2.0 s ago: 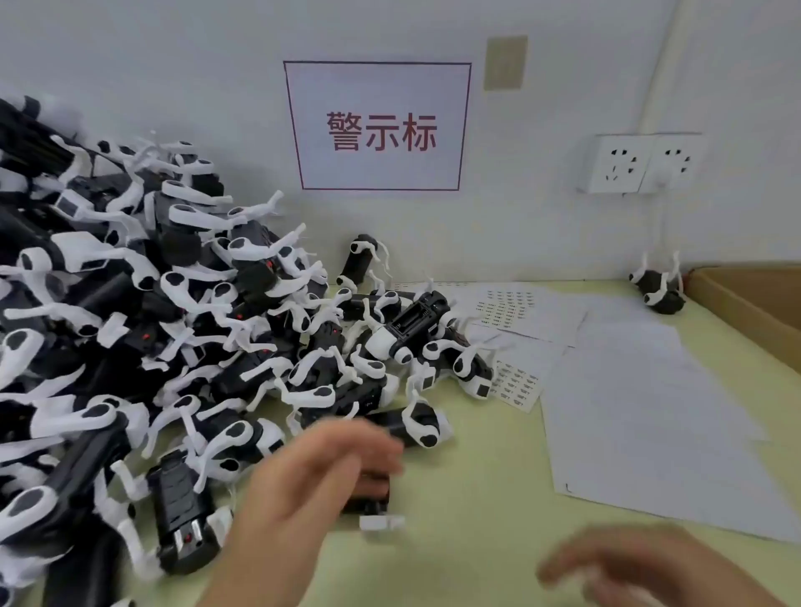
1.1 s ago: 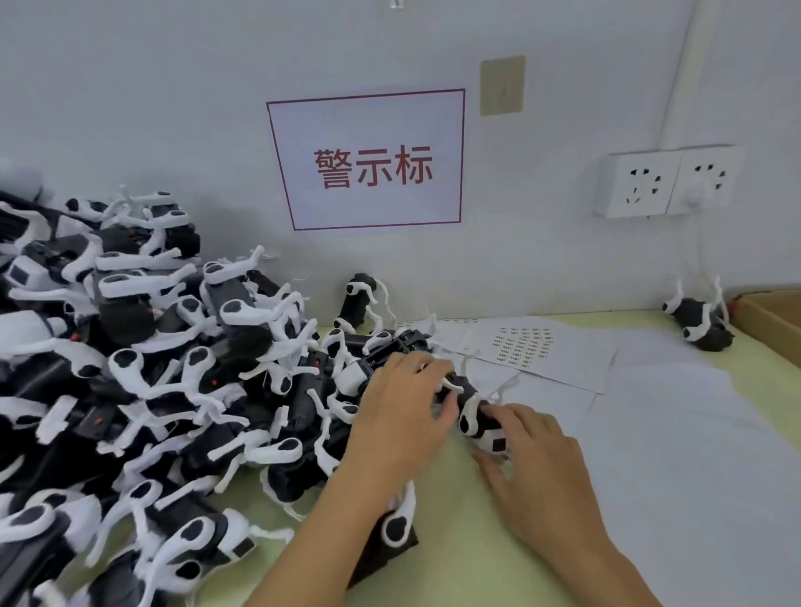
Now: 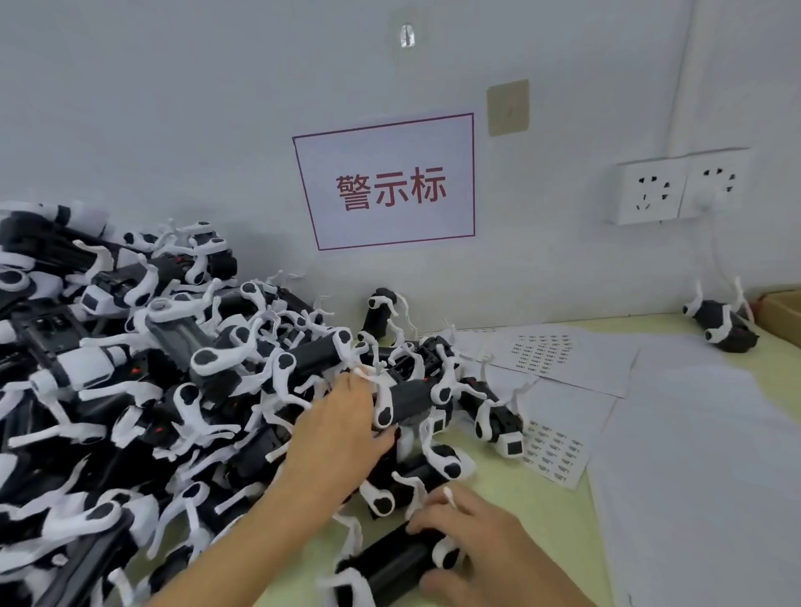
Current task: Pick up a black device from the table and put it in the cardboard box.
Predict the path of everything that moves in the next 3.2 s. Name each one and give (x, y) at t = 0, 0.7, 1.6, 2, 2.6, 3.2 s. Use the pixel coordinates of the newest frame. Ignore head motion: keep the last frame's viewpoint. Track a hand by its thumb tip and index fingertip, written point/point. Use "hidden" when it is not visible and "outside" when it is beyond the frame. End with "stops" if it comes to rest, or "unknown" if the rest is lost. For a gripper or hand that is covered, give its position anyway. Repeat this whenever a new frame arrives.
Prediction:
black device with white legs: (429, 357) (429, 357) (429, 357) (427, 357) (423, 359) (461, 298)
black device with white legs: (394, 563) (487, 313) (455, 319) (455, 319) (455, 319) hidden
black device with white legs: (408, 399) hidden hidden (321, 351) stops
left hand: (401, 416)/(370, 374) (392, 299)/(361, 266) (325, 339)/(329, 277) (258, 340)/(274, 283) (321, 304)/(343, 273) (459, 317)/(438, 268)
right hand: (413, 568)/(396, 524) (502, 308)/(504, 319) (245, 369)/(260, 367) (348, 324)/(341, 308) (440, 373)/(421, 332) (485, 280)/(482, 296)

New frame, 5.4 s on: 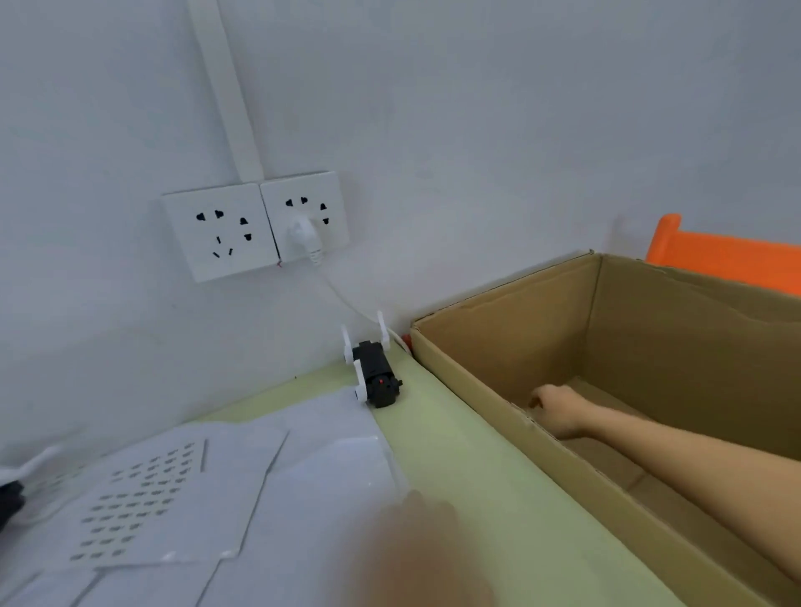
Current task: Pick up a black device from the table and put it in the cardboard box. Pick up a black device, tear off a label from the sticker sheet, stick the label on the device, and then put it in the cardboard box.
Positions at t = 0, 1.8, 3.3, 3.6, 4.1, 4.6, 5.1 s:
black device with white legs: hidden outside (177, 536) (278, 482) outside outside outside
white sticker sheet: (160, 494) (160, 494) (160, 494) (160, 494) (160, 494) (160, 494) (192, 500)

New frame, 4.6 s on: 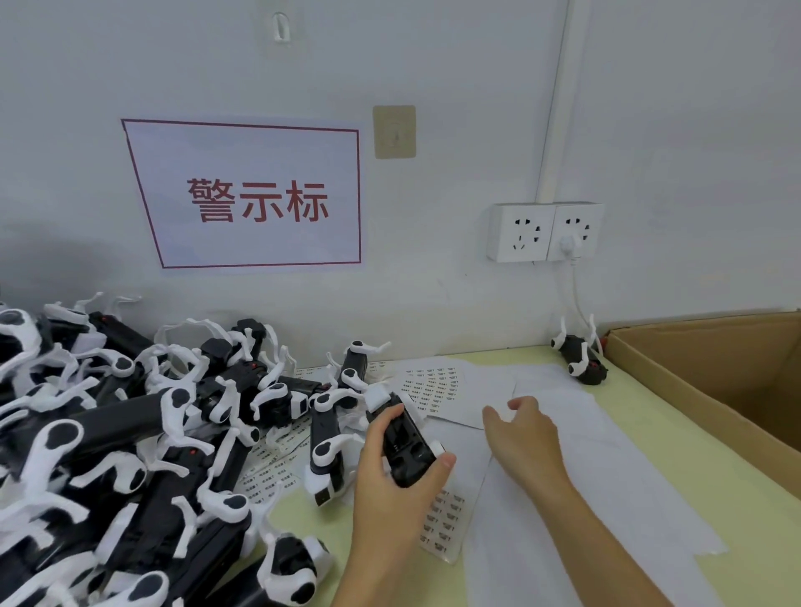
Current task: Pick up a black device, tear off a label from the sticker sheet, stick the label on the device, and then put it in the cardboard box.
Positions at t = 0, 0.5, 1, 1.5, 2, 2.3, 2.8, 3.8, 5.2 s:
black device with white legs: (403, 442) (403, 432) (413, 431) (424, 416) (429, 421) stops
white sticker sheet: (448, 392) (460, 394) (542, 418) (594, 393) (508, 403) (480, 436) (429, 421) (425, 456) (464, 441)
left hand: (454, 455)/(412, 405) (435, 439)/(411, 401) (424, 473)/(422, 409) (481, 441)/(442, 401) (419, 411)/(415, 368) (435, 405)/(427, 371) (389, 386)/(391, 367) (404, 427)/(413, 412) (453, 433)/(454, 423)
right hand: (487, 407)/(507, 402) (495, 412)/(512, 412) (575, 432)/(583, 433) (610, 416)/(613, 403) (551, 418)/(548, 396) (512, 441)/(493, 405) (434, 422)/(427, 406) (433, 487)/(445, 448) (460, 447)/(456, 424)

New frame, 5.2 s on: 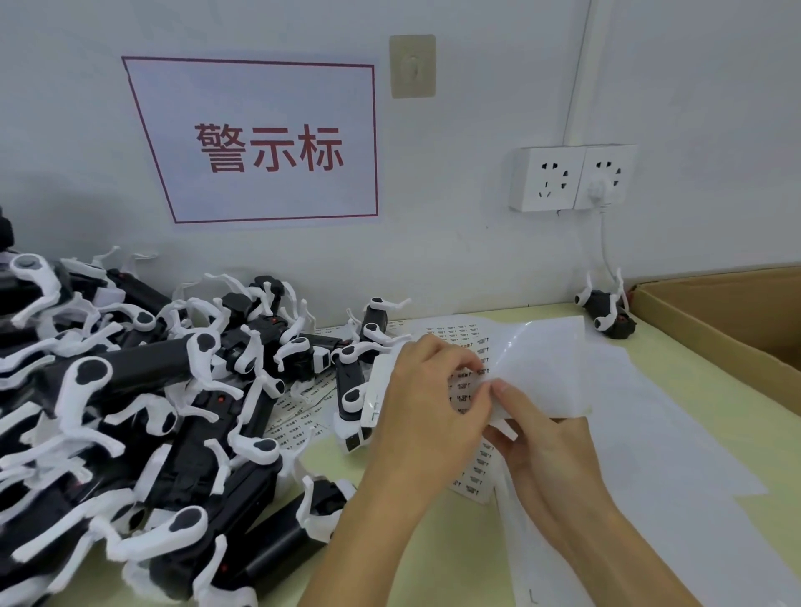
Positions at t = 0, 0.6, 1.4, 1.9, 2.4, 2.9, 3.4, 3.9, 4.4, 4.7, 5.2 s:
white sticker sheet: (507, 373) (502, 374) (505, 374) (500, 373) (508, 366) (616, 384) (606, 406) stops
small white label: hidden hidden hidden hidden hidden (446, 358) (456, 361) (466, 364) (477, 367) (478, 376) (481, 379)
left hand: (486, 376)/(487, 365) (477, 375)/(488, 385) (480, 377)/(485, 381) (470, 372)/(471, 388) (445, 371)/(453, 375) (433, 359)/(444, 363) (429, 352)/(437, 367) (454, 370)/(455, 391) (453, 368)/(470, 365) (466, 375)/(478, 380) (472, 375)/(481, 384)
right hand: (495, 388)/(487, 369) (484, 386)/(478, 381) (484, 389)/(482, 381) (481, 392)/(478, 384) (511, 381)/(502, 378) (617, 373)/(609, 373) (491, 385)/(471, 399) (472, 394)/(451, 383) (489, 385)/(472, 374) (482, 390)/(472, 386) (485, 380)/(479, 384)

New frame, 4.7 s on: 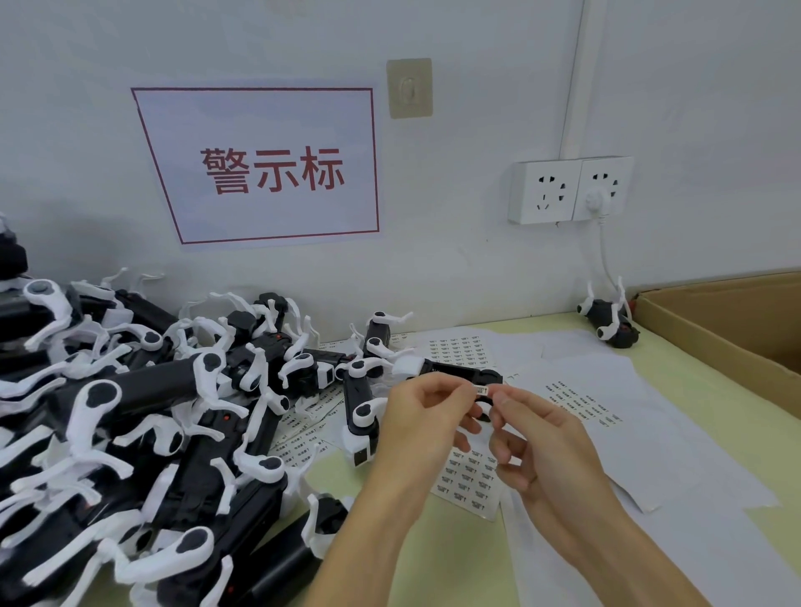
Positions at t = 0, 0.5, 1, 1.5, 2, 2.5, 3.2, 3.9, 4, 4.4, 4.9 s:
black device with white legs: (456, 374) (456, 374) (456, 374) (468, 380) (446, 363) (422, 349) (406, 347) stops
small white label: (482, 390) (484, 394) (509, 395) (518, 396) (515, 376) (451, 300) (438, 332) stops
left hand: (470, 390)/(482, 395) (476, 390)/(485, 399) (441, 387)/(453, 373) (437, 383)/(449, 365) (468, 372)/(451, 372) (457, 355)/(449, 355) (454, 354)/(436, 286) (452, 352)/(437, 286) (450, 353)/(436, 286) (449, 354)/(434, 283) (443, 345)/(434, 284)
right hand: (486, 404)/(476, 401) (489, 395)/(482, 399) (514, 399)/(510, 410) (522, 397)/(518, 413) (519, 377)/(520, 395) (451, 293)/(456, 306) (439, 322)/(443, 331) (439, 320)/(441, 328) (439, 318)/(443, 325) (439, 323)/(443, 333) (434, 319)/(438, 326)

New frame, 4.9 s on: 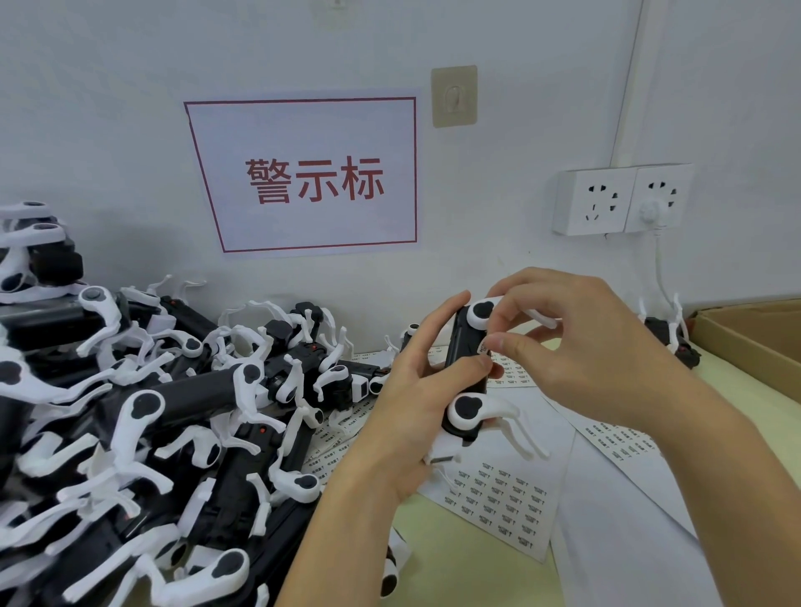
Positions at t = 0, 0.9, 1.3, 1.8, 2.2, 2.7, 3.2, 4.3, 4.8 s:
black device with white legs: (466, 369) (463, 367) (459, 364) (456, 360) (455, 359) (458, 361) (452, 355) (441, 351) (432, 357)
small white label: (483, 347) (479, 343) hidden hidden hidden hidden (463, 330) (454, 325) hidden
left hand: (494, 366)/(483, 299) (491, 355)/(485, 297) (484, 353)/(481, 294) (479, 348)/(478, 288) (479, 348)/(477, 286) (484, 355)/(485, 289) (474, 346)/(467, 283) (451, 341)/(453, 271) (455, 327)/(444, 289)
right hand: (484, 337)/(489, 345) (483, 334)/(485, 347) (479, 331)/(478, 341) (473, 326)/(473, 330) (472, 324)/(473, 329) (481, 332)/(481, 345) (479, 325)/(467, 338) (456, 332)/(457, 315) (444, 325)/(440, 323)

